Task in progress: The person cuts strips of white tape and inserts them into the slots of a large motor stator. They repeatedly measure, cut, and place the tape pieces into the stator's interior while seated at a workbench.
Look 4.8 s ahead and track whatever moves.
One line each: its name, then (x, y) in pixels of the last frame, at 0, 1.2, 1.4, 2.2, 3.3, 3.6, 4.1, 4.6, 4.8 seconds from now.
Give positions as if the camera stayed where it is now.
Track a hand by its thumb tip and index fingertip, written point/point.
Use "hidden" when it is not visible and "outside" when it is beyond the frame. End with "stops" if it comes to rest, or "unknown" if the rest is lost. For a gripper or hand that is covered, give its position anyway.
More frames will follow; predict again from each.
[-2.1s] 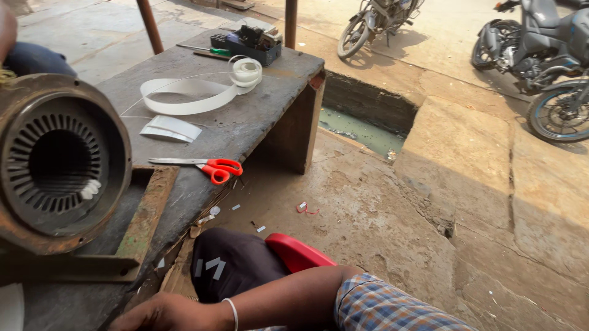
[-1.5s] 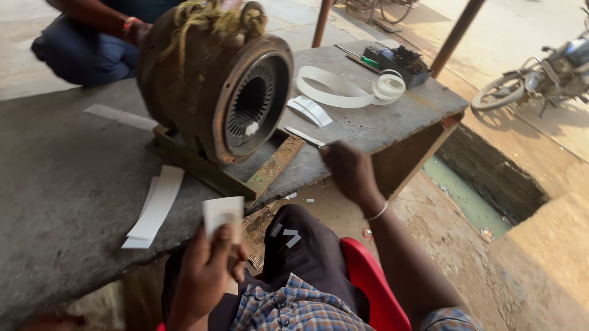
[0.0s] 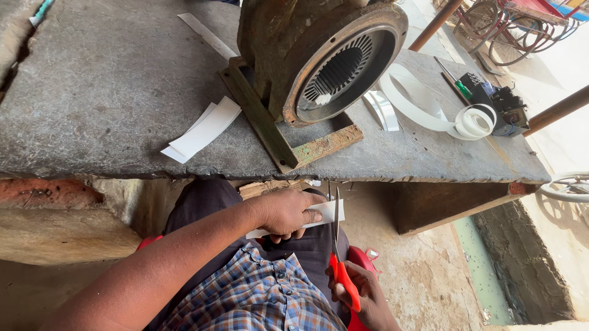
red-handled scissors: (339, 259) (371, 230) (397, 179) (381, 164) stops
white tape strips: (318, 214) (310, 221) (317, 215) (305, 175) (91, 120) (87, 119) (171, 136) (223, 158) (224, 146)
white tape strip: (206, 128) (206, 128) (206, 128) (206, 128) (206, 128) (206, 128) (239, 136) (230, 122) (221, 117)
left hand: (321, 216)/(325, 201) (313, 223)/(318, 208) (316, 226)/(323, 211) (300, 178)/(301, 169) (98, 116)/(100, 100) (92, 117)/(96, 98) (175, 117)/(185, 114) (218, 133)/(226, 126) (223, 134)/(226, 119)
right hand: (334, 284)/(328, 273) (371, 250)/(363, 233) (392, 185)/(404, 186) (337, 196)/(350, 152) (211, 167)/(215, 117) (203, 174)/(200, 161) (256, 166)/(268, 160) (266, 169)/(271, 159) (267, 179)/(264, 166)

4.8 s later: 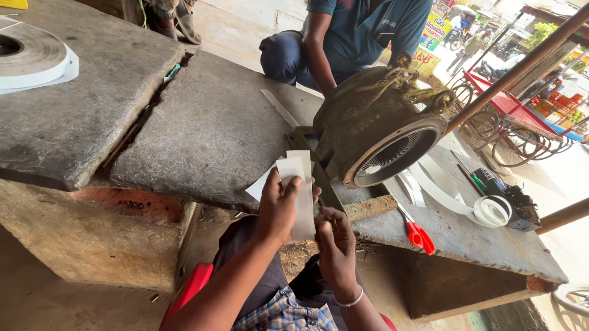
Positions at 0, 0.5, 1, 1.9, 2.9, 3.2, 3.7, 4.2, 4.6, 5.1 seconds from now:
red-handled scissors: (415, 230) (415, 230) (415, 230) (416, 231) (365, 305) (366, 307) (366, 308) (394, 282) (403, 224) (412, 224)
white tape strips: (294, 188) (288, 188) (285, 187) (335, 232) (344, 255) (345, 255) (346, 258) (343, 263) (337, 257) (344, 224)
white tape strip: (303, 165) hidden hidden hidden hidden hidden hidden hidden hidden (392, 219)
left hand: (298, 179)/(298, 168) (289, 177)/(295, 172) (284, 179)/(296, 174) (328, 235)/(336, 216) (339, 256)/(347, 244) (340, 257)/(345, 244) (340, 259)/(347, 246) (339, 264)/(345, 256) (341, 255)/(342, 247) (347, 228)/(347, 212)
right hand: (323, 221)/(320, 210) (319, 231)/(317, 211) (318, 230)/(317, 222) (419, 241)/(415, 238) (364, 329)/(357, 318) (365, 330)/(358, 319) (365, 330)/(358, 322) (394, 306)/(384, 288) (405, 234)/(411, 231) (395, 242)/(393, 231)

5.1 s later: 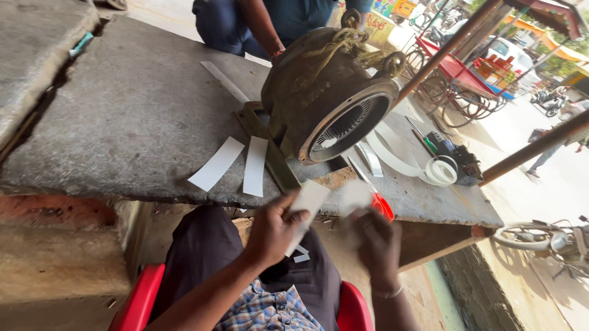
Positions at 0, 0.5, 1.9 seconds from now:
white tape strips: (306, 208) (224, 156) (273, 178)
white tape strip: (255, 166) (255, 166) (272, 147)
left hand: (308, 212)/(308, 195) (230, 156)/(230, 151) (274, 181)/(262, 157)
right hand: (359, 218)/(356, 208) (393, 155)/(401, 145) (283, 211)/(286, 198)

